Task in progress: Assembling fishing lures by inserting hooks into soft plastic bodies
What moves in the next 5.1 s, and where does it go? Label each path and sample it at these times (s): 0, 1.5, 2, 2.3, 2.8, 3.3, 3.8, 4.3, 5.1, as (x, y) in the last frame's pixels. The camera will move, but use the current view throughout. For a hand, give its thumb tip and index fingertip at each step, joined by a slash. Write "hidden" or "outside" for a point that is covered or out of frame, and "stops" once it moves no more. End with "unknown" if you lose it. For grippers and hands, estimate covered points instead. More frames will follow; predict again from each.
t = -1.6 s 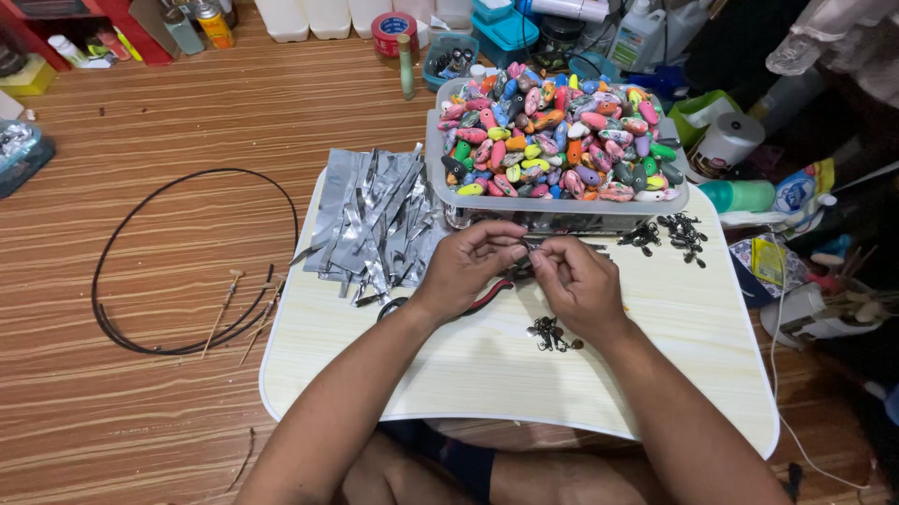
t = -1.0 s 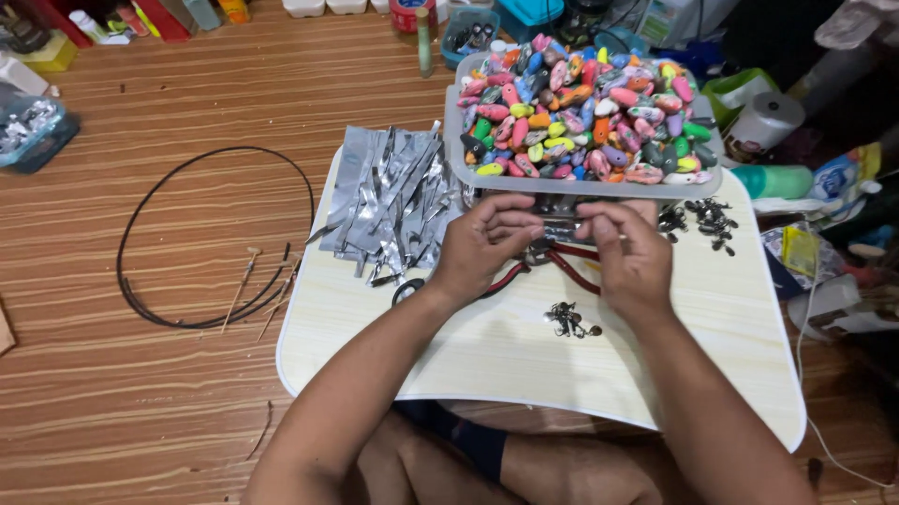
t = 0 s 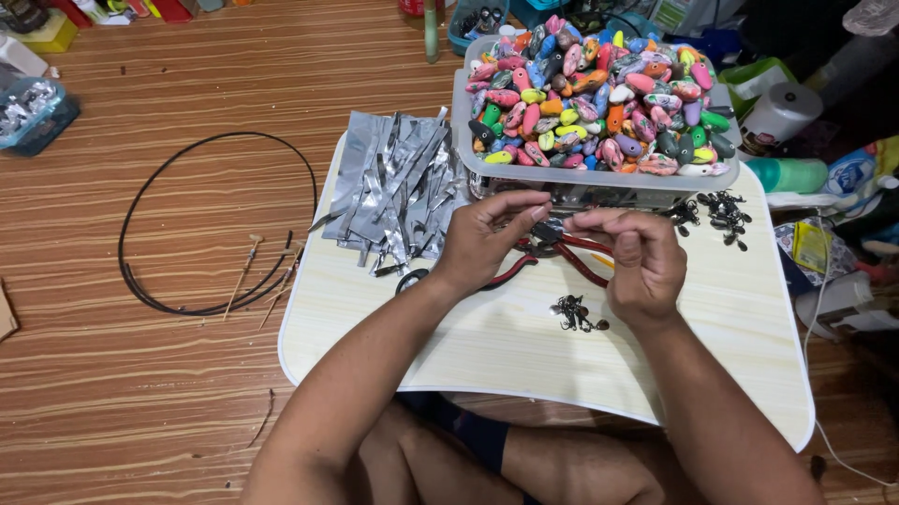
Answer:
silver foil strip: (559, 215) (556, 225) (562, 228) (562, 223) (590, 220) (560, 213) (537, 215) (525, 218) (537, 210)
yellow patterned lure body: (497, 157) (497, 157) (497, 157) (497, 157) (497, 157) (497, 157) (497, 157) (497, 157) (484, 141)
left hand: (538, 214)/(543, 193) (542, 228)/(545, 229) (556, 237)/(560, 221) (553, 231)/(554, 223) (549, 222)/(549, 214) (529, 201)/(524, 182) (490, 164)/(486, 145) (494, 171)/(488, 145) (490, 165)/(481, 128)
right hand: (634, 232)/(615, 227) (570, 231)/(570, 223) (569, 235)/(570, 227) (575, 228)/(575, 215) (629, 222)/(630, 216) (596, 217)/(594, 209) (567, 226)/(567, 217) (544, 231)/(544, 219) (567, 218)/(565, 207)

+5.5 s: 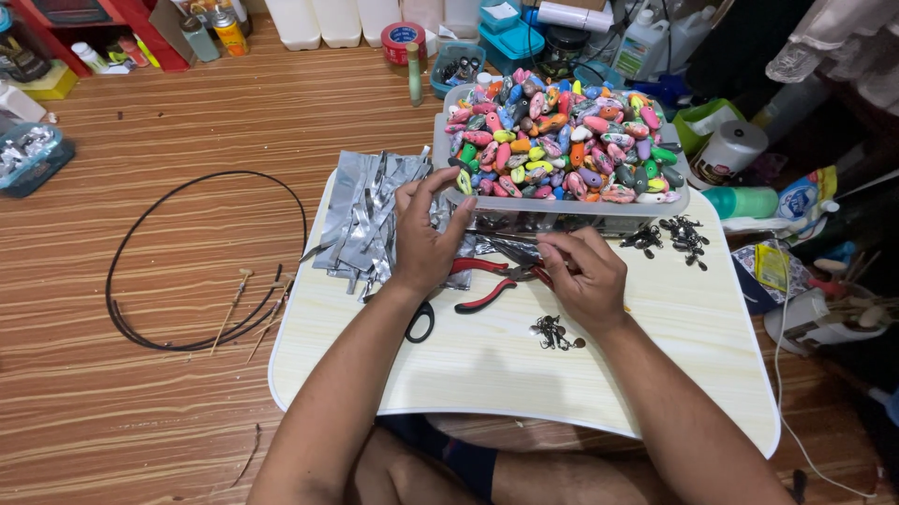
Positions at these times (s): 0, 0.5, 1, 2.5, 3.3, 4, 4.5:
white soft lure body: hidden hidden hidden hidden (511, 240) (526, 249) (530, 255)
silver foil strip: (511, 238) (513, 238) (515, 236) (539, 238) (547, 253) hidden hidden
left hand: (475, 206)/(460, 172) (479, 206)/(471, 173) (479, 206)/(472, 178) (510, 158)/(498, 156) (512, 264)/(506, 219) (515, 251)/(514, 238) (517, 258)/(519, 245)
right hand: (543, 245)/(540, 235) (542, 245)/(539, 236) (544, 242)/(542, 233) (567, 225)/(565, 216) (567, 225)/(561, 220) (520, 263)/(523, 242) (521, 265)/(525, 252)

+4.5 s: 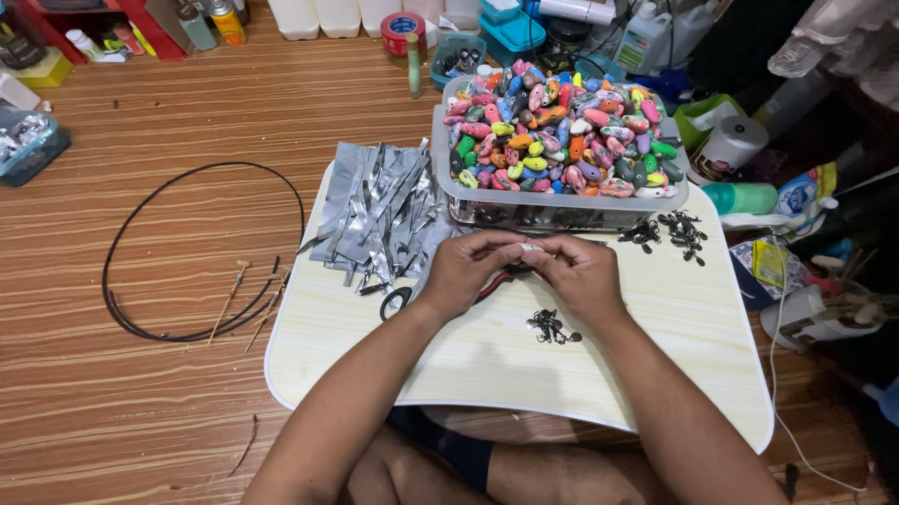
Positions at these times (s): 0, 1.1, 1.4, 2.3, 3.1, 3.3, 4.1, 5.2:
black-handled scissors: (396, 300) (396, 300) (396, 300) (396, 300) (435, 321) (441, 323) (535, 255) (516, 265)
white soft lure body: (530, 248) (528, 240) (521, 236) (429, 195) (413, 180) (400, 176) (483, 187) (478, 186)
left hand: (517, 251)/(519, 238) (522, 250)/(528, 233) (512, 242)/(518, 224) (423, 187)/(424, 174) (420, 179)/(401, 164) (407, 175)/(393, 162) (468, 181)/(479, 159) (463, 183)/(477, 156)
right hand: (521, 258)/(525, 246) (531, 252)/(531, 244) (547, 238)/(532, 223) (435, 346)/(427, 323) (450, 348)/(470, 330) (467, 341)/(477, 323) (566, 281)/(540, 298) (561, 301)/(528, 312)

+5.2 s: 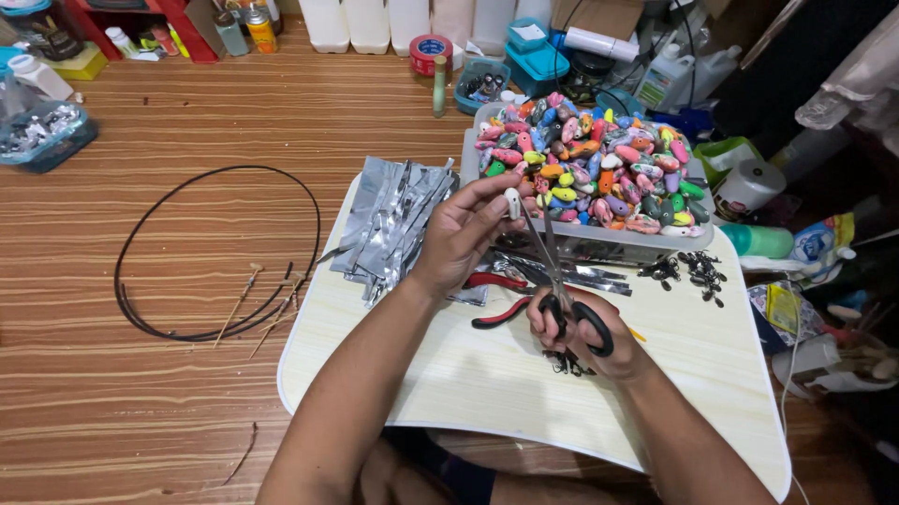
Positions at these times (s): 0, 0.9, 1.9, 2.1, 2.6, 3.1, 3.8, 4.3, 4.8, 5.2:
black-handled scissors: (556, 282) (551, 287) (571, 276) (583, 265) (557, 266) stops
white soft lure body: (513, 203) (501, 206) (492, 210) (491, 206) (533, 237) hidden hidden hidden hidden hidden
left hand: (499, 199)/(514, 174) (497, 204)/(504, 184) (492, 204)/(495, 191) (489, 195)/(492, 182) (531, 246)/(530, 218) (532, 249)/(530, 226) stops
right hand: (587, 322)/(551, 331) (572, 326)/(548, 336) (607, 309)/(573, 335) (565, 318)/(577, 311) (546, 302)/(589, 281) (550, 304)/(586, 284) (548, 303)/(583, 290) (547, 306)/(585, 295) stops

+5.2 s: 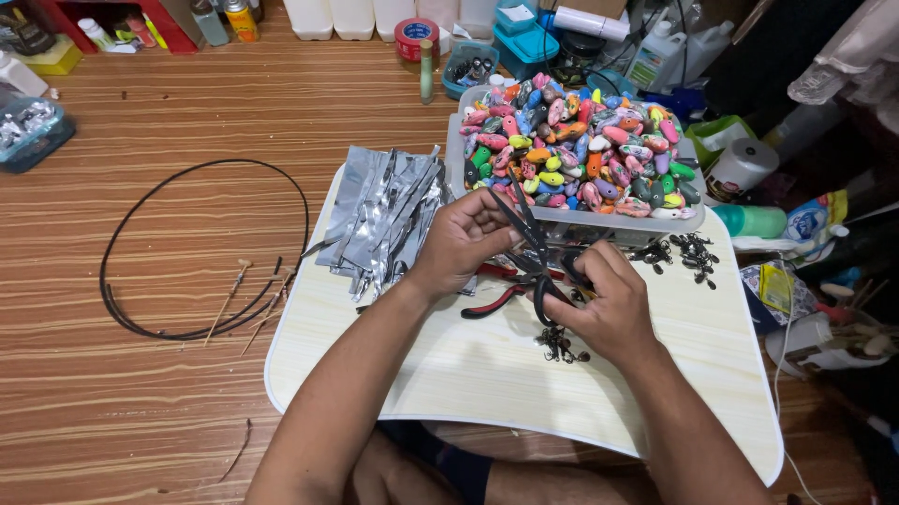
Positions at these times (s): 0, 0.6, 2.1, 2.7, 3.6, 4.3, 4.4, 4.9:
black-handled scissors: (541, 250) (562, 244) (538, 267) (543, 267) (548, 267) (554, 265) (559, 269) (549, 250)
white soft lure body: hidden (518, 216) (487, 180) (489, 189) (481, 198) (484, 200) (481, 195) hidden
left hand: (517, 235)/(512, 216) (517, 214)/(517, 194) (473, 179)/(481, 155) (482, 187)/(485, 163) (480, 191)/(483, 176) (483, 192)/(483, 180) (480, 187)/(481, 176) (518, 225)/(514, 206)
right hand: (535, 292)/(572, 286) (548, 288)/(569, 288) (551, 302)/(540, 309) (560, 308)/(545, 312) (580, 306)/(558, 321) (595, 302)/(569, 323) (599, 307)/(569, 325) (538, 297)/(582, 267)

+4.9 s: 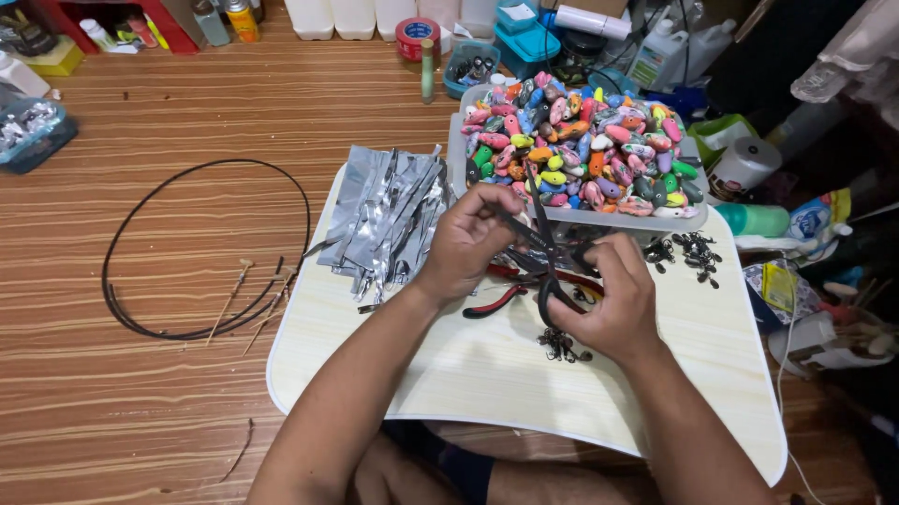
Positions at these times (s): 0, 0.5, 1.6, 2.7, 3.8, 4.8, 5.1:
black-handled scissors: (551, 250) (547, 254) (549, 254) (550, 258) (547, 256) (546, 249) (576, 240)
white soft lure body: hidden hidden hidden hidden hidden (525, 245) (516, 218)
left hand: (519, 225)/(516, 206) (522, 234)/(520, 215) (528, 242)/(525, 222) (528, 245)/(525, 224) (529, 245)/(522, 224) (525, 235)/(519, 218) (529, 228)/(518, 201)
right hand: (539, 297)/(583, 267) (539, 298)/(582, 272) (545, 297)/(581, 273) (543, 303)/(588, 275) (537, 299)/(583, 280) (543, 291)/(582, 280) (567, 280)/(602, 268)

